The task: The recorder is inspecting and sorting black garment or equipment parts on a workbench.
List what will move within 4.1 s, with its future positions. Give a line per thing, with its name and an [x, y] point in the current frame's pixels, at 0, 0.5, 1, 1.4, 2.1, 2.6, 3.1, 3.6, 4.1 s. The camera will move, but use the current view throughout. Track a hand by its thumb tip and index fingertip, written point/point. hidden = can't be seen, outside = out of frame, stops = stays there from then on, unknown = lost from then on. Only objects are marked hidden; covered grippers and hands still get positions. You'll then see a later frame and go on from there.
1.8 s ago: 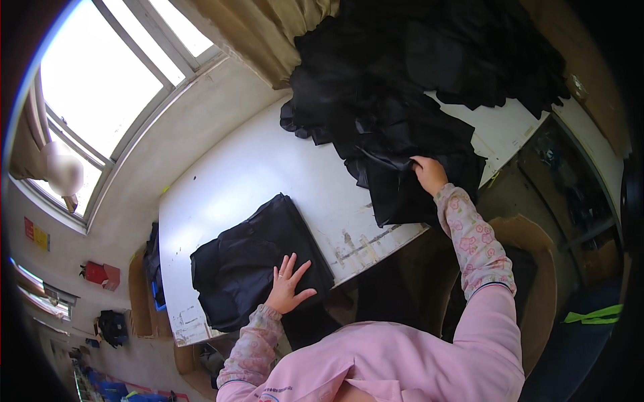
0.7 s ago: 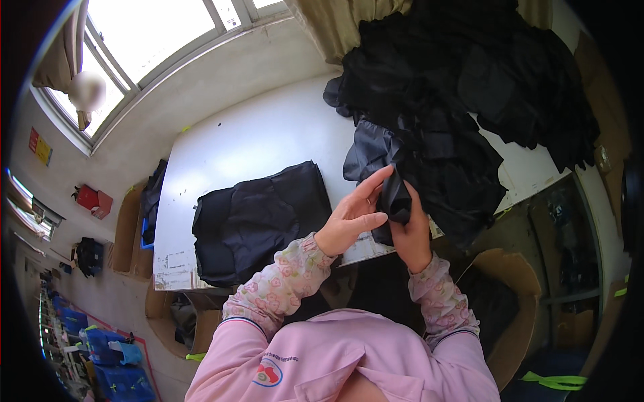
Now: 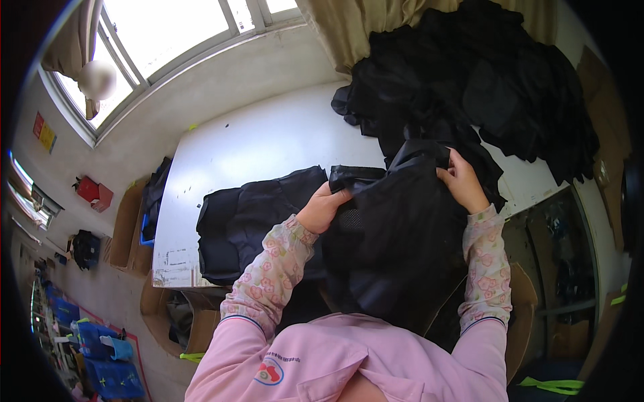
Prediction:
black fabric panel with mesh ends: [392, 231] [368, 236] [400, 248] [387, 239] [428, 176] [399, 174] [372, 235] [425, 184] [378, 148]
left hand: [349, 189]/[359, 182] [349, 181]/[361, 183] [361, 264]/[389, 242] [367, 184]/[385, 190] [354, 235]/[360, 220] [383, 218]/[405, 227] [282, 194]/[309, 192] [335, 182]/[344, 184] [363, 260]/[349, 246]
right hand: [438, 173]/[441, 150] [388, 224]/[385, 209] [427, 191]/[428, 187] [399, 229]/[405, 202] [480, 125]/[473, 124] [465, 132]/[454, 133] [444, 193]/[449, 196] [458, 44]/[433, 46] [385, 20]/[381, 26]

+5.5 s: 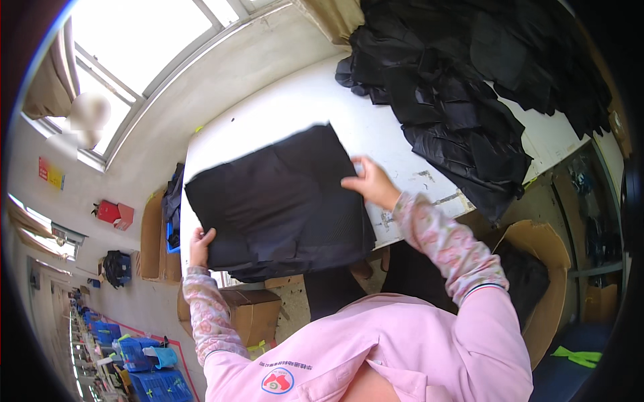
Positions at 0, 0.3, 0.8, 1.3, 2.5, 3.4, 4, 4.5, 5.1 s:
black fabric panel with mesh ends: [277, 204] [287, 214] [283, 204] stops
black fabric panel with mesh ends: hidden hidden [441, 152] [421, 153] [408, 176] [404, 172] [428, 199] [475, 195] [431, 208]
left hand: [212, 232]/[211, 228] [250, 226]/[233, 211] [355, 259]/[349, 224] [358, 240]/[354, 208] [380, 161]/[387, 157] [355, 143]/[374, 142] [365, 178]/[391, 162] [393, 245]/[408, 205] [393, 188]/[412, 169]
right hand: [342, 185]/[348, 164] [342, 203]/[355, 189] [409, 160]/[421, 143] [414, 179]/[416, 166] [425, 180]/[412, 134] [410, 199]/[407, 191] [452, 163]/[459, 157] [574, 105]/[571, 99] [458, 177]/[461, 144]

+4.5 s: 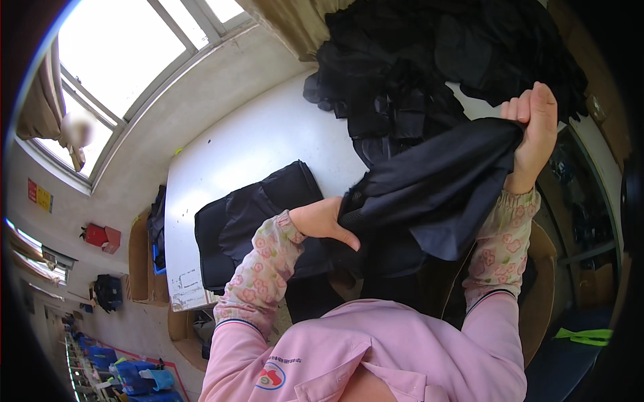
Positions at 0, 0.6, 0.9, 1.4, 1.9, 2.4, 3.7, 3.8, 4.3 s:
black fabric panel with mesh ends: [428, 196] [384, 209] [386, 167] [382, 137] [380, 177] [391, 178] [343, 199] [349, 187] [388, 128]
left hand: [357, 250]/[372, 212] [347, 196]/[367, 177] [305, 133]/[304, 124] [401, 237]/[365, 192] [328, 205]/[335, 207] [381, 211]/[402, 214] [245, 186]/[268, 178] [253, 177]/[270, 174] [337, 192]/[335, 161]
right hand: [531, 92]/[527, 86] [408, 180]/[410, 148] [414, 151]/[417, 140] [425, 103]/[417, 101] [421, 120]/[408, 119] [453, 113]/[424, 109] [460, 134]/[450, 128] [467, 119]/[454, 114] outside

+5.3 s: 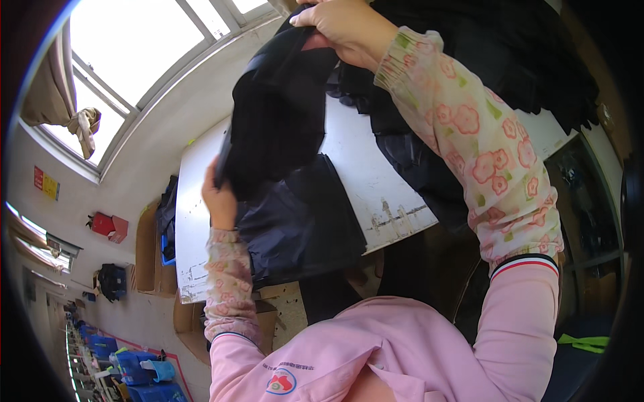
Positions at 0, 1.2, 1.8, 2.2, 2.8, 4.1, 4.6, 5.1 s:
black fabric panel with mesh ends: [277, 116] [264, 215] [296, 209] stops
black fabric panel with mesh ends: hidden [440, 166] [447, 170] [451, 154] [416, 146] [424, 216] [414, 211] [459, 155]
left hand: [228, 177]/[223, 155] [271, 281]/[267, 253] [352, 263]/[343, 225] [354, 211]/[336, 164] [373, 122]/[378, 112] [390, 175]/[409, 175] [346, 133]/[364, 143] [388, 252]/[397, 233]
right hand: [289, 20]/[282, 7] [343, 214]/[336, 211] [448, 195]/[447, 169] [452, 132]/[452, 127] [440, 152]/[450, 133] [451, 171]/[454, 144] [441, 187]/[447, 175] [499, 82]/[492, 89]

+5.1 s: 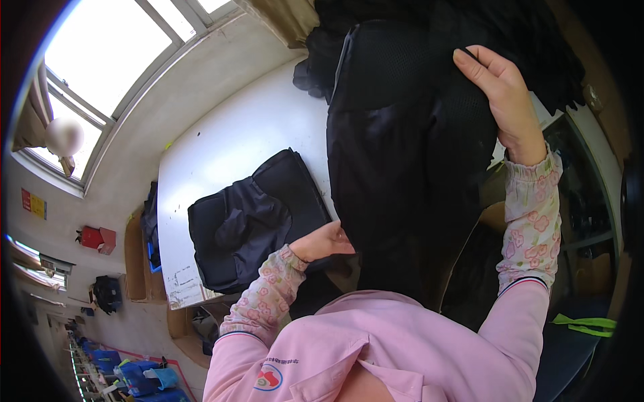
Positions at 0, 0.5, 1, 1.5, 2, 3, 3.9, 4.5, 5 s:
black fabric panel with mesh ends: [408, 146] [353, 144] [373, 182] [262, 174] [280, 144] [252, 223] stops
left hand: [357, 248]/[367, 227] [363, 191]/[378, 182] [264, 169]/[281, 164] [342, 179]/[353, 179] [223, 214]/[236, 204] [328, 266]/[325, 230] [325, 267]/[322, 232] [322, 249]/[325, 224] [341, 231]/[346, 212]
right hand: [455, 58]/[449, 67] [426, 76]/[430, 93] [458, 118]/[453, 121] [132, 99]/[181, 46] [199, 52]/[220, 27] [291, 162]/[303, 165] [401, 130]/[406, 107] [422, 131]/[421, 131] [412, 128]/[412, 120]

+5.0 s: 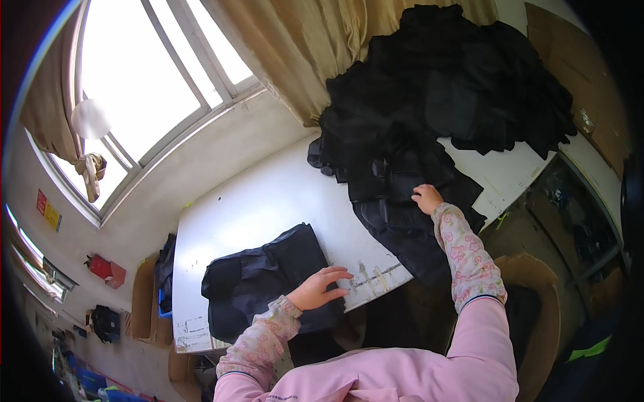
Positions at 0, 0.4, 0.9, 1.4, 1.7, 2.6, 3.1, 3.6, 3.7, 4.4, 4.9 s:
black fabric panel with mesh ends: [408, 181] [406, 168] [377, 211] [345, 219] [364, 249] [376, 276] [370, 278] [391, 224] [397, 197] [372, 205] [376, 249]
left hand: [348, 294]/[353, 278] [343, 285]/[346, 267] [394, 249]/[382, 208] [322, 216]/[327, 207] [351, 260]/[353, 245] [319, 258]/[339, 248] [330, 231]/[348, 232] [323, 239]/[331, 233] [341, 276]/[348, 259] [383, 246]/[393, 242] [283, 233]/[304, 236]
right hand: [415, 199]/[415, 192] [412, 185]/[413, 182] [352, 182]/[343, 163] [356, 261]/[358, 233] [408, 205]/[398, 200] [429, 212]/[422, 213] [383, 242]/[379, 228] [410, 164]/[407, 162] [427, 128]/[419, 126] [416, 170]/[408, 174] [460, 189]/[458, 192]

